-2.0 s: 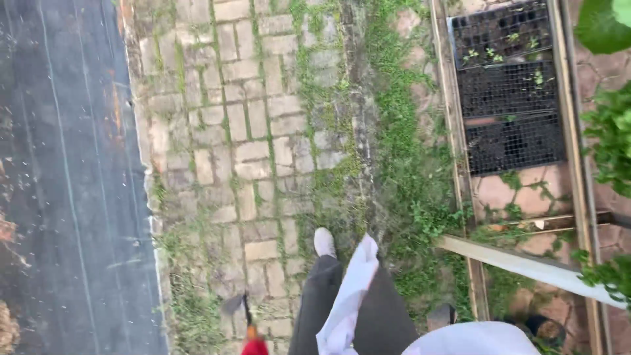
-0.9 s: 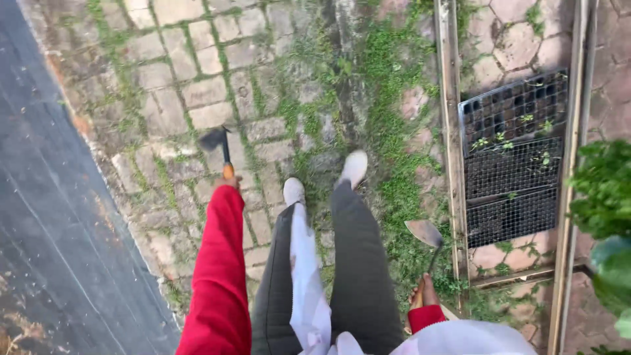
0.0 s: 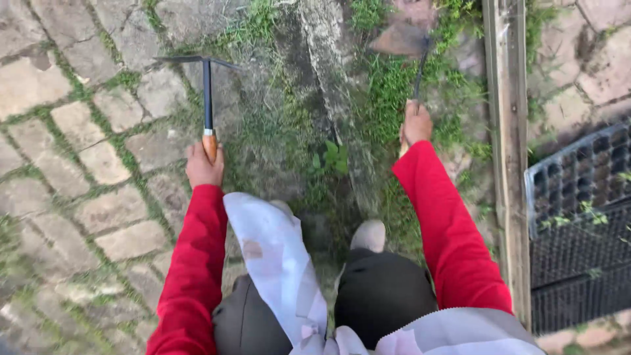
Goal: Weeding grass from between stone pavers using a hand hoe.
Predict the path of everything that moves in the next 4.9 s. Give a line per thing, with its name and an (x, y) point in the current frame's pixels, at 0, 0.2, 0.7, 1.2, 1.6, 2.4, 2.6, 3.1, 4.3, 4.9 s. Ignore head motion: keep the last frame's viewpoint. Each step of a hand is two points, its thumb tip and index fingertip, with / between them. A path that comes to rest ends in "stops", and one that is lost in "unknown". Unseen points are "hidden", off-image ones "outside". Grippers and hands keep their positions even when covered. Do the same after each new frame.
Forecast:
black pick hoe with orange handle: (208, 110) (223, 110) (227, 115) (235, 115) stops
curved hand hoe with pale wooden handle: (418, 84) (410, 109) (435, 160) (431, 129) (448, 116) (431, 126) (443, 119) (427, 109) (424, 128) (414, 146)
left hand: (219, 148)/(205, 148) (229, 145)/(213, 142) (231, 150)/(214, 138) (214, 188)/(205, 183) (254, 210)/(253, 205) (283, 236)/(288, 222) (283, 235)/(288, 222) (281, 230)/(286, 221) stops
right hand: (410, 103)/(408, 113) (403, 131)/(408, 135) (432, 176)/(430, 180) (425, 144)/(426, 147) (436, 129)/(435, 134) (424, 140)/(426, 145) (430, 133)/(432, 138) (420, 128)/(420, 129) (415, 141)/(418, 146) (407, 165)/(411, 164)

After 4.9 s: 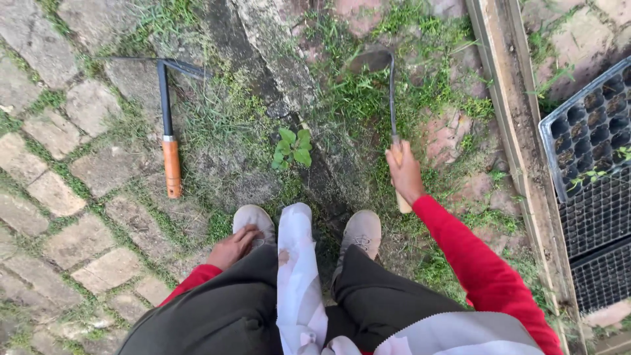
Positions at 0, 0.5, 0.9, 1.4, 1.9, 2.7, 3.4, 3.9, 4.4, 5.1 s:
curved hand hoe with pale wooden handle: (393, 122) (374, 62) (402, 145) (412, 93) (401, 104) (406, 109) (424, 108) (414, 111) (418, 137) (415, 99)
left hand: (251, 247)/(258, 233) (251, 247)/(258, 233) (250, 247)/(259, 235) (251, 245)/(260, 233) (251, 244)/(260, 232) (250, 246)/(258, 234) (248, 247)/(256, 233) (249, 246)/(257, 233) (253, 241)/(257, 237) (249, 225)/(253, 218)
right hand: (388, 148)/(395, 146) (373, 88)/(379, 89) (400, 173)/(404, 173) (398, 120)/(402, 125) (401, 126)/(407, 127) (399, 133)/(407, 133) (410, 137)/(414, 138) (410, 137)/(418, 137) (412, 165)/(421, 166) (420, 115)/(430, 122)

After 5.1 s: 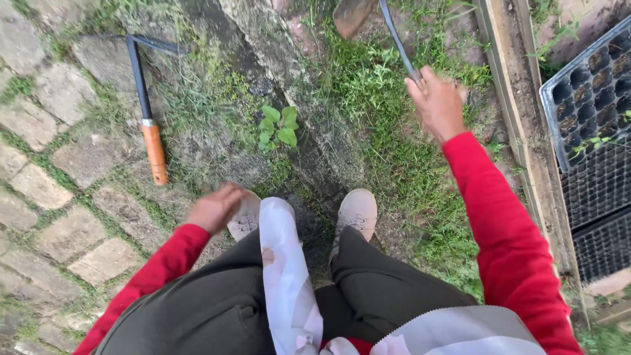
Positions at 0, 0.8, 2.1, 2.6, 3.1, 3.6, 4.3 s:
curved hand hoe with pale wooden handle: (405, 59) (406, 53) (409, 127) (410, 78) (426, 71) (402, 135) (403, 86)
left hand: (239, 204)/(242, 196) (246, 213)/(248, 204) stops
right hand: (411, 76)/(423, 84) (406, 69)/(414, 82) (410, 147)/(411, 153) (415, 94)/(420, 101) (418, 90)/(416, 94) (404, 154)/(405, 160) (402, 106)/(409, 110)

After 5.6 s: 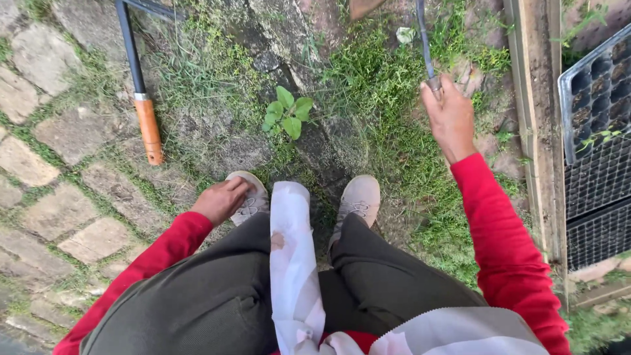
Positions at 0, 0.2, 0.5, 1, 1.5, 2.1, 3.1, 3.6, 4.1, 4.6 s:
curved hand hoe with pale wooden handle: (428, 61) (423, 82) (422, 86) (435, 101) (348, 142) (335, 156) (412, 63) outside (422, 124) (433, 44)
broad-leaved green weed: (288, 112) (288, 112) (288, 112) (276, 104) (257, 141) (281, 144) (130, 60) (167, 36) stops
left hand: (246, 198)/(251, 188) (244, 198)/(250, 189) (242, 182)/(244, 172) (289, 132)/(315, 111) (269, 146)/(257, 144) (285, 153)/(275, 153) (191, 59)/(176, 30) (141, 67)/(145, 60) (295, 44)/(294, 30) (363, 104)/(367, 85)
right hand: (423, 88)/(431, 96) (420, 102)/(426, 104) (415, 107)/(416, 114) (425, 133)/(425, 141) (360, 179)/(371, 185) (353, 190)/(361, 187) (404, 85)/(404, 98) (351, 2)/(351, 16) (421, 147)/(420, 152) (424, 69)/(424, 77)

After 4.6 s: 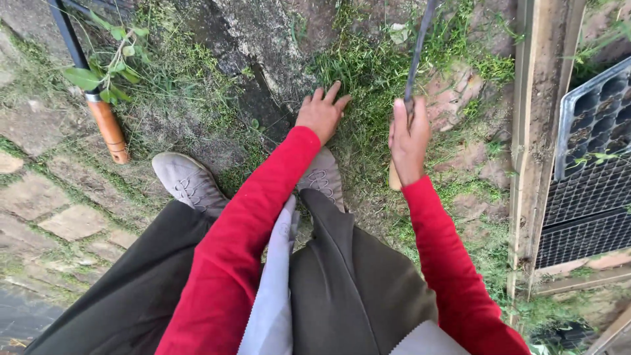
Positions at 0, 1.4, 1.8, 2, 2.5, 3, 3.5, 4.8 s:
curved hand hoe with pale wooden handle: (411, 77) (390, 56) (401, 67) (397, 85) (405, 72) (411, 80) (422, 167) (426, 115)
left hand: (341, 116)/(347, 95) (259, 51)/(267, 44) (288, 44)/(288, 34) (279, 40)/(281, 30) (259, 59)/(256, 52) (258, 70)/(247, 66) (347, 64)/(369, 37) (340, 72)/(338, 74)
right hand: (398, 103)/(399, 109) (382, 87)/(389, 98) (390, 100)/(397, 114) (390, 109)/(398, 121) (394, 95)/(398, 108) (395, 107)/(395, 119) (405, 191)/(401, 202) (406, 139)/(400, 149)

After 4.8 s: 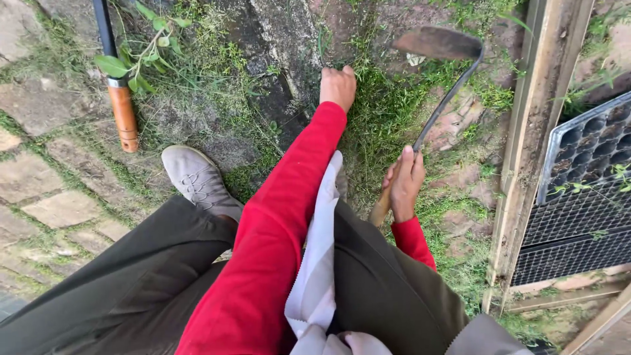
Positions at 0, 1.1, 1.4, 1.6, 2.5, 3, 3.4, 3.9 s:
curved hand hoe with pale wooden handle: (428, 126) (403, 147) (444, 149) (443, 147) (396, 127) (477, 35) (395, 106) (454, 132)
left hand: (344, 78)/(342, 80) (327, 89)/(332, 73) (337, 72)/(366, 49) (361, 85)/(387, 64) (337, 117)/(350, 98) (213, 119)/(186, 111) (180, 94)/(199, 82) (220, 119)/(235, 109)
right hand: (407, 147)/(400, 157) (396, 165)/(392, 177) (424, 171)/(414, 180) (425, 169)/(414, 178) (389, 147)/(387, 157) (464, 48)/(449, 63) (392, 123)/(388, 136) (442, 148)/(449, 151)

